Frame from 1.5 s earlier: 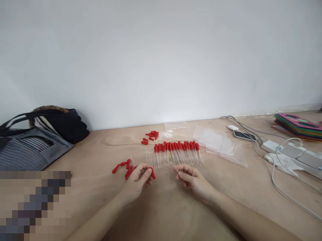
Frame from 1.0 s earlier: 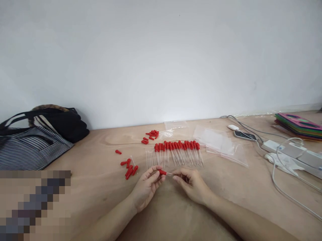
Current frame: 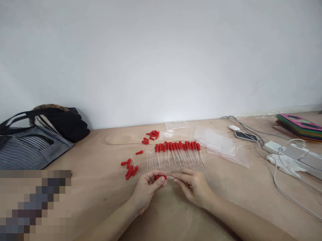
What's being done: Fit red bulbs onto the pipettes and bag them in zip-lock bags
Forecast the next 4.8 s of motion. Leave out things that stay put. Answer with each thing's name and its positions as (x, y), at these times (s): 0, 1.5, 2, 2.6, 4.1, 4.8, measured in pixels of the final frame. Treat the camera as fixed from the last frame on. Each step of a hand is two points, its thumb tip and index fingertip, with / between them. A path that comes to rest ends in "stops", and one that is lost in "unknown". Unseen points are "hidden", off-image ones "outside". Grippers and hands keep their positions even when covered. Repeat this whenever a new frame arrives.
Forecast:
red rubber bulb: (162, 177) (162, 178) (161, 181) (161, 182) (163, 143) hidden
clear glass pipette: (175, 178) (175, 178) (175, 182) (174, 183) (163, 156) hidden
left hand: (167, 178)/(166, 175) (169, 179)/(167, 176) (167, 183)/(168, 180) (169, 186)/(171, 182) (167, 150)/(162, 141) (132, 156)/(126, 157)
right hand: (178, 180)/(170, 179) (176, 180)/(171, 181) (177, 184)/(168, 182) (175, 186)/(170, 190) (173, 181)/(174, 181) (173, 183)/(174, 183)

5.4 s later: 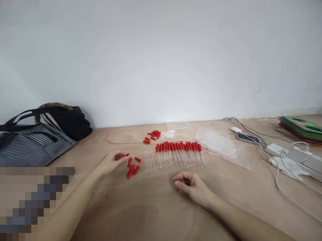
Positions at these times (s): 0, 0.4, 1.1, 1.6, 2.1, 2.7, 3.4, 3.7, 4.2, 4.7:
red rubber bulb: (126, 155) (173, 177) (179, 180) (179, 169) (180, 177) (181, 180) (181, 182) (181, 182) (182, 181) (163, 143)
clear glass pipette: hidden hidden (142, 161) (158, 168) (165, 181) (167, 182) (167, 183) (167, 183) (168, 184) (155, 153)
left hand: (132, 158)/(130, 158) (177, 181)/(171, 183) (148, 153)/(142, 155) (163, 163)/(161, 171) (169, 179)/(171, 182) (168, 181)/(171, 187) (168, 183)/(173, 187) (168, 183)/(172, 188) (168, 185)/(172, 179) (158, 150)/(158, 153)
right hand: (174, 183)/(173, 182) (176, 178)/(173, 184) (177, 172)/(178, 180) (180, 172)/(178, 171) (178, 182)/(177, 177) (178, 186)/(178, 182) (177, 186)/(175, 184) (176, 186)/(172, 184) (174, 188)/(171, 183) (184, 171)/(182, 165)

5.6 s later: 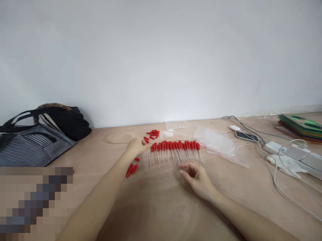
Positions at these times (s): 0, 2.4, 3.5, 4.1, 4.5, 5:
red rubber bulb: hidden (174, 182) (175, 174) (176, 179) (177, 181) (179, 181)
clear glass pipette: hidden (134, 151) (163, 179) (165, 181) (165, 182) (166, 183)
left hand: (147, 148)/(146, 149) (132, 145)/(130, 151) (167, 180)/(170, 184) (167, 182)/(172, 188) (167, 184)/(170, 193) (168, 185)/(170, 195)
right hand: (182, 172)/(179, 169) (174, 176)/(174, 177) (177, 178)/(175, 173) (177, 183)/(176, 179) (176, 185)/(176, 182) (172, 186)/(171, 186)

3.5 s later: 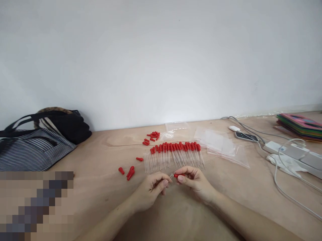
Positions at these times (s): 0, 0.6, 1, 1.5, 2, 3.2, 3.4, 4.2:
red rubber bulb: (177, 176) (178, 181) (179, 183) (181, 183) (164, 161) (153, 150) hidden hidden
clear glass pipette: (165, 181) (167, 182) (167, 184) (168, 185) (157, 172) (152, 162) hidden hidden
left hand: (168, 182)/(172, 185) (169, 184)/(174, 190) (169, 186)/(172, 195) (170, 187)/(172, 197) (159, 173)/(161, 175) (136, 153)/(135, 154) (140, 161)/(139, 162) (146, 160)/(141, 168)
right hand: (179, 179)/(177, 175) (179, 184)/(178, 181) (178, 187)/(178, 184) (174, 188)/(173, 187) (179, 178)/(178, 166) (180, 177)/(178, 173) stops

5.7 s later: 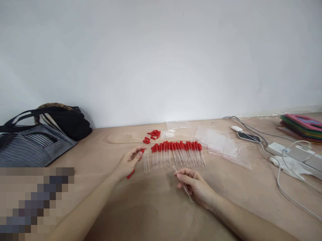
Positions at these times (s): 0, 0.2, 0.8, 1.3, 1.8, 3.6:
red rubber bulb: (141, 152) (159, 169) (162, 178) (162, 183) (163, 185) hidden
clear glass pipette: (183, 185) (181, 176) (177, 180) (176, 183) (176, 187) hidden
left hand: (145, 153)/(146, 151) (160, 168)/(157, 166) (170, 180)/(169, 176) (171, 184)/(170, 180) (174, 188)/(173, 185) unknown
right hand: (177, 174)/(176, 178) (177, 177)/(176, 178) (177, 182)/(172, 183) (178, 186)/(169, 185) (177, 190)/(170, 191) (175, 182)/(172, 182)

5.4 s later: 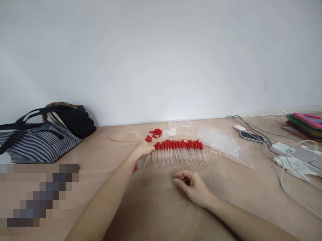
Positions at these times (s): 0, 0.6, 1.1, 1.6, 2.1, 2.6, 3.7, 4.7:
red rubber bulb: (133, 169) (133, 169) (133, 169) (134, 165) (135, 169) (145, 169) (164, 174) (160, 170)
right hand: (175, 180)/(173, 179) (177, 176)/(175, 173) (177, 176)/(175, 173) (177, 176)/(175, 173) (177, 176)/(175, 174) (176, 173)/(176, 175) (179, 177)/(171, 176) (174, 181)/(166, 175)

